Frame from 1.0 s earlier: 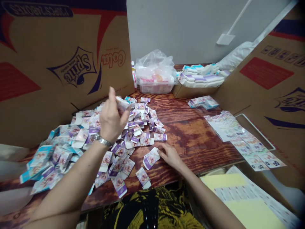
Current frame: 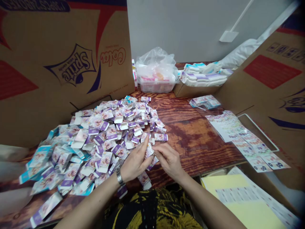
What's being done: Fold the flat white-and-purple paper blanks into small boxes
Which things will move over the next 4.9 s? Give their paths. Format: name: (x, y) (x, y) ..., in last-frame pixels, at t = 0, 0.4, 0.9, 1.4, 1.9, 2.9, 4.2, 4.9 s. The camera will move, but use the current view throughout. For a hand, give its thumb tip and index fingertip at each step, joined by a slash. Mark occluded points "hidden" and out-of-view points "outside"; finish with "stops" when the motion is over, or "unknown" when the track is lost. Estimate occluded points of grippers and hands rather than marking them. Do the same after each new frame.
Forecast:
white-and-purple paper box: (152, 162) (152, 162) (152, 162) (154, 154) (154, 156) (150, 151) hidden hidden
left hand: (152, 156)/(149, 134) (151, 156)/(150, 134) (150, 149)/(148, 128) (153, 157)/(153, 142) (154, 162)/(152, 148) (149, 157)/(149, 145) (153, 164)/(153, 150) (152, 160)/(153, 149)
right hand: (156, 153)/(151, 149) (156, 154)/(151, 149) (157, 153)/(152, 145) (155, 160)/(156, 147) (158, 151)/(157, 150) (156, 148)/(152, 146) (157, 161)/(155, 147) (158, 150)/(155, 147)

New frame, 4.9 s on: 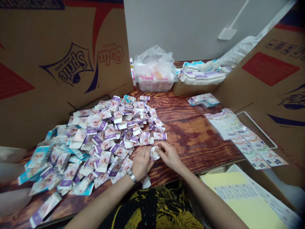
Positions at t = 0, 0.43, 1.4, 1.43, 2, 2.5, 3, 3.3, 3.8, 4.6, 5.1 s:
white-and-purple paper box: (154, 153) (151, 146) (147, 144) (143, 138) hidden hidden hidden hidden hidden hidden hidden
white-and-purple paper box: hidden hidden (151, 157) (151, 157) (153, 154) (155, 152) (153, 154) (150, 147) (150, 150) hidden hidden
left hand: (151, 159)/(152, 148) (149, 154)/(149, 143) (146, 144)/(143, 129) (144, 140)/(139, 124) (151, 156)/(151, 143) (153, 162)/(153, 150) (150, 159)/(152, 148) (148, 156)/(148, 142) (149, 156)/(150, 145) (136, 121)/(121, 102) (155, 162)/(156, 148)
right hand: (157, 149)/(154, 146) (154, 154)/(151, 149) (156, 148)/(152, 139) (158, 145)/(155, 136) (157, 159)/(154, 147) (157, 155)/(156, 150) (156, 149)/(154, 147) (156, 150)/(153, 147) (155, 148)/(151, 145) (159, 151)/(156, 142) (159, 153)/(158, 152)

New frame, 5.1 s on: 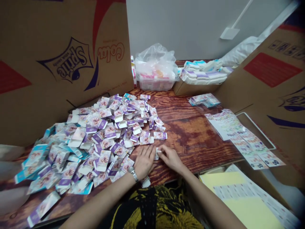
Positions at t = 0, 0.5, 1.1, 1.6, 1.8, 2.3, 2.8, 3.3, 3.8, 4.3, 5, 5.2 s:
white-and-purple paper box: (156, 154) (153, 151) (151, 147) (148, 149) (148, 147) (121, 105) (147, 146) (147, 148) (148, 147) hidden hidden hidden
white-and-purple paper box: (152, 156) (152, 156) (152, 156) (152, 156) (152, 156) (152, 156) (152, 156) (152, 156) (152, 156) (152, 156) (153, 154) (148, 149)
left hand: (155, 161)/(156, 148) (150, 157)/(152, 145) (149, 155)/(151, 147) (148, 153)/(146, 137) (148, 152)/(147, 136) (128, 114)/(121, 95) (147, 150)/(149, 131) (148, 154)/(150, 134) (149, 153)/(149, 132) (136, 122)/(126, 104) (148, 157)/(152, 148) (148, 155)/(147, 144)
right hand: (159, 152)/(158, 151) (156, 146)/(154, 145) (156, 146)/(152, 143) (153, 152)/(146, 145) (154, 152)/(150, 141) (156, 156)/(156, 147) (154, 151)/(149, 144) (155, 152)/(150, 147) (154, 153)/(150, 147) (157, 154)/(157, 145) (157, 153)/(155, 148) (157, 150)/(156, 144)

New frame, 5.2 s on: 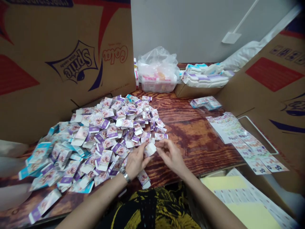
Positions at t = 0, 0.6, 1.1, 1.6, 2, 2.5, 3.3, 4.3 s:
white-and-purple paper box: (144, 179) (144, 179) (144, 179) (144, 179) (143, 180) (141, 159) (140, 153) (139, 146)
pile of small paper boxes: (98, 141) (98, 141) (98, 141) (98, 141) (98, 141) (97, 145) (96, 141) (113, 119)
left hand: (149, 156)/(148, 144) (149, 156)/(149, 143) (148, 154)/(145, 137) (145, 155)/(143, 142) (147, 177)/(150, 172) (136, 165)/(147, 161) (138, 153)/(146, 147) (133, 150)/(138, 143)
right hand: (158, 151)/(157, 145) (155, 148)/(152, 146) (154, 157)/(147, 146) (144, 124)/(144, 112) (162, 132)/(162, 122) (147, 129)/(149, 121) (141, 133)/(144, 124) (182, 126)/(185, 118)

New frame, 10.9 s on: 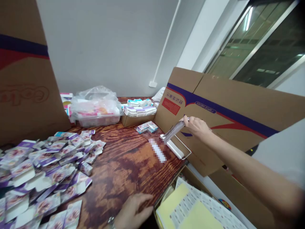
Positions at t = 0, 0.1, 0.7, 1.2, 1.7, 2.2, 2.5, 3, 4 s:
pile of small paper boxes: (36, 178) (36, 178) (36, 178) (36, 178) (36, 178) outside outside outside outside
bunch of colorful sticker sheets: (173, 130) (170, 135) (124, 166) (111, 191) (107, 200) (107, 201) (107, 202) (106, 199) (99, 208)
right hand: (190, 122)/(186, 118) (186, 124)/(181, 119) (145, 180)/(131, 169) outside/(106, 202) (108, 190)/(110, 174) (106, 187)/(107, 174) (106, 187)/(106, 175) (106, 187)/(106, 176) (101, 186)/(102, 175)

